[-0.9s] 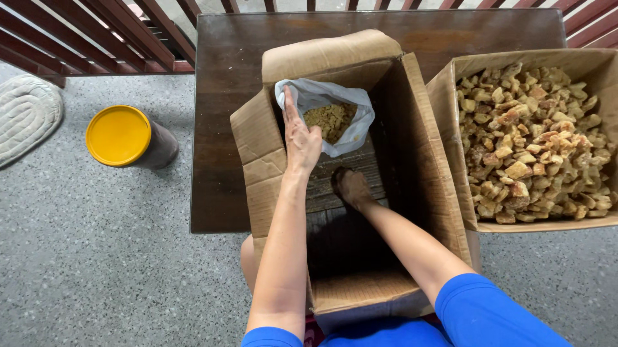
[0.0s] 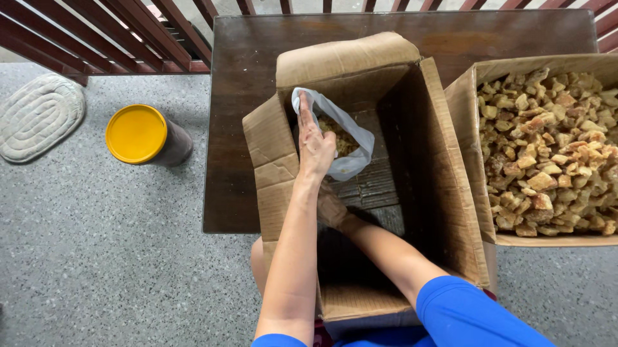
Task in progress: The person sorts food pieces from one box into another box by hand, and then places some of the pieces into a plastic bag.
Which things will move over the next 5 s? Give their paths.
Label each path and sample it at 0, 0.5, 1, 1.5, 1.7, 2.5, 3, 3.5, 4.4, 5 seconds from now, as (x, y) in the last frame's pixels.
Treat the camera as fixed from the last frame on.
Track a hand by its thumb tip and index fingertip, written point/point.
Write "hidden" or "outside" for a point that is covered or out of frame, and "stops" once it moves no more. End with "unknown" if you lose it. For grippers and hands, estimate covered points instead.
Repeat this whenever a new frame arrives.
white plastic bag with food crumbs: (335, 136) (336, 134) (336, 134) (336, 134) (335, 133) (336, 132) (334, 131) (331, 146) (352, 69) (196, 6)
left hand: (326, 133)/(297, 89) (327, 134)/(297, 88) (326, 133)/(298, 88) (326, 135)/(297, 89) (326, 135)/(297, 90) (323, 136)/(300, 88) (310, 141)/(293, 88) (298, 152)/(282, 99) (268, 69)/outside (156, 26)/outside
right hand: (307, 204)/(302, 190) (330, 190)/(325, 184) (339, 200)/(326, 192) (334, 210)/(318, 199) (339, 214)/(322, 202) (338, 173)/(332, 168) (357, 126)/(355, 125) (370, 129)/(386, 103) (445, 10)/(438, 8) outside

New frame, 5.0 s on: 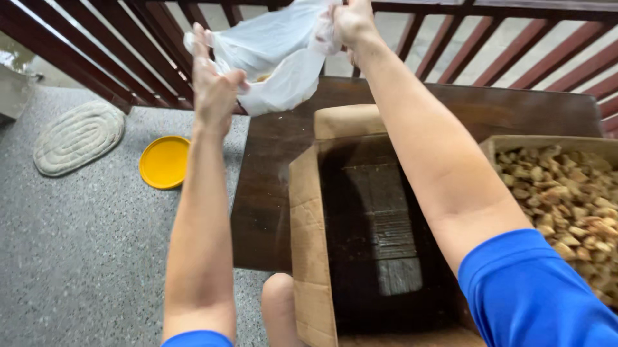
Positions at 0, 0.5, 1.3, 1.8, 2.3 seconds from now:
white plastic bag with food crumbs: (270, 60) (281, 101) (295, 112) stops
empty cardboard box with dark interior: (391, 236) (391, 236) (391, 236) (392, 241) (380, 212)
left hand: (238, 73)/(191, 20) (258, 127)/(228, 94) (413, 218)/(404, 207) (331, 230)/(320, 199) (304, 195)/(300, 165)
right hand: (332, 18)/(329, 10) (326, 74)/(332, 48) (408, 200)/(393, 202) (455, 238)/(453, 224) (456, 217)/(457, 190)

